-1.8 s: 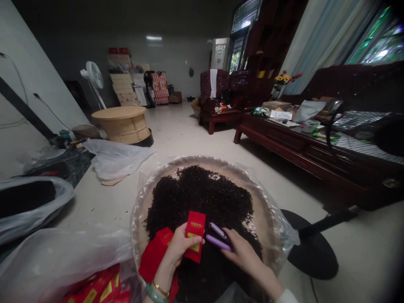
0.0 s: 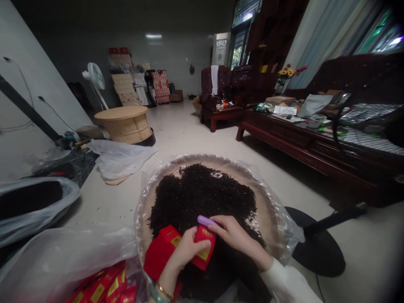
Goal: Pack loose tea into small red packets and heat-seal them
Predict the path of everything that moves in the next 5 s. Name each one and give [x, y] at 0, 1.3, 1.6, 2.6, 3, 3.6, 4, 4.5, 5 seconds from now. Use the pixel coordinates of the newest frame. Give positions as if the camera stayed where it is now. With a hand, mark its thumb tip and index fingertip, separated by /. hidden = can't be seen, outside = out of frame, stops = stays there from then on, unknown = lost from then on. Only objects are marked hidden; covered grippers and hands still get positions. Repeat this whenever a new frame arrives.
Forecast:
small red tea packet: hidden hidden hidden [168, 243] [168, 243] [176, 244] hidden hidden [209, 212]
purple handheld heat sealer: [211, 224] [210, 225] [210, 224] [221, 230] [226, 232] stops
left hand: [213, 240]/[209, 231] [204, 219]/[204, 220] [208, 227]/[207, 223] [194, 218]/[200, 225] unknown
right hand: [206, 225]/[206, 231] [207, 225]/[207, 231] [206, 225]/[205, 230] [206, 219]/[212, 229] [195, 212]/[189, 205] [197, 221]/[193, 217] [187, 238]/[181, 232] [188, 271]/[185, 263] [203, 217]/[196, 219]

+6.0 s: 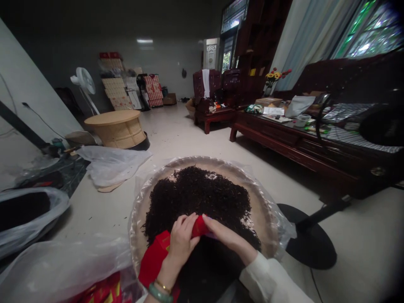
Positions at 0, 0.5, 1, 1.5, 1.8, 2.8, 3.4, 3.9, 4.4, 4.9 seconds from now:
small red tea packet: [199, 226] [193, 222] [192, 219] [183, 221] [181, 219] [168, 223] [167, 221] [167, 221] [158, 224] [163, 235]
left hand: [192, 234]/[198, 214] [192, 228]/[190, 213] [194, 227]/[190, 212] [189, 226]/[186, 211] [191, 225]/[186, 211] [182, 221]/[175, 210] [179, 221]/[173, 210] [181, 222]/[176, 210] [183, 223]/[175, 210] [192, 234]/[190, 221]
right hand: [202, 213]/[192, 225] [236, 187]/[239, 185] [218, 205]/[219, 194] [204, 200]/[206, 190] [207, 191]/[202, 189] [204, 213]/[205, 195] [192, 231]/[185, 222] [189, 204]/[185, 203] [179, 216]/[179, 217] [185, 214]/[185, 218]

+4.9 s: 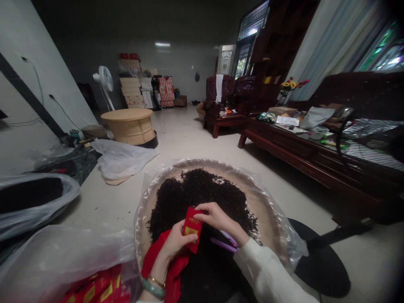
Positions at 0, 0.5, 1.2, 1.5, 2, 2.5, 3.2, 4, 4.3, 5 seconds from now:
left hand: [198, 236]/[196, 223] [201, 245]/[198, 227] [199, 234]/[193, 220] [200, 238]/[195, 222] [199, 238]/[196, 224] [198, 234]/[193, 219] [201, 236]/[196, 220] stops
right hand: [192, 215]/[191, 218] [191, 228]/[195, 223] [193, 209]/[190, 207] [195, 217]/[191, 214] [199, 213]/[194, 214] [192, 218]/[194, 217] [193, 222]/[194, 224] [205, 204]/[204, 204] [195, 219]/[196, 217] [191, 223]/[196, 228]

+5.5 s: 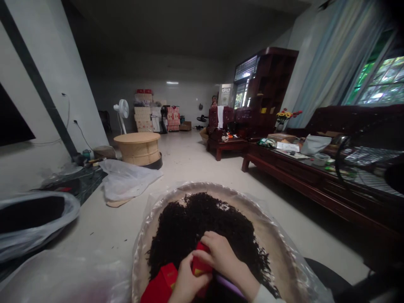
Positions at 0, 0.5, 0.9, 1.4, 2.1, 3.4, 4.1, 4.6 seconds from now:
small red tea packet: [201, 263] [202, 281] [198, 280] [194, 275] [200, 284] [199, 286] [198, 289] [199, 277]
purple handheld heat sealer: [229, 285] [229, 285] [229, 285] [230, 278] [213, 262] [206, 255] [209, 258] [212, 247]
left hand: [210, 276]/[205, 258] [209, 278]/[204, 261] [211, 274]/[206, 265] [203, 261]/[199, 256] [213, 281]/[211, 270] [207, 266]/[205, 254] [200, 250]/[204, 250] [210, 272]/[207, 263]
right hand: [194, 252]/[199, 250] [190, 254]/[203, 262] [206, 254]/[205, 255] [237, 294]/[227, 268] [212, 272]/[208, 260] [208, 264]/[205, 263] [207, 264]/[204, 265] [210, 255]/[206, 249]

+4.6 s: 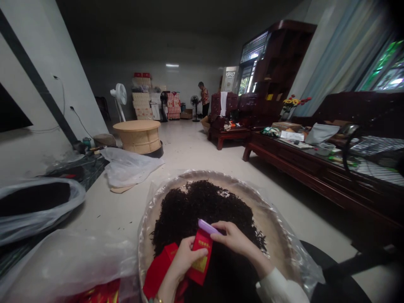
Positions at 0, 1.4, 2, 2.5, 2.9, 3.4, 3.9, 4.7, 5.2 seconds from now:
small red tea packet: [200, 256] [196, 258] [202, 259] [201, 257] [186, 251] hidden hidden hidden hidden
small red tea packet: hidden hidden hidden hidden hidden [180, 268] [181, 268] [198, 271] [202, 276]
purple handheld heat sealer: [213, 231] [213, 240] hidden hidden hidden [232, 251] stops
left hand: [211, 252]/[208, 244] [200, 231]/[199, 235] [198, 235]/[201, 246] [198, 237]/[200, 243] [193, 236]/[192, 237] [176, 245]/[172, 236] [172, 258]/[172, 249] [209, 251]/[198, 257] [205, 243]/[200, 258]
right hand: [211, 237]/[207, 232] [210, 236]/[208, 228] [205, 242]/[204, 249] [205, 243]/[209, 248] [204, 235]/[201, 235] [203, 257]/[198, 255] [204, 263]/[198, 259] [206, 257]/[201, 257] [203, 276]/[200, 271]

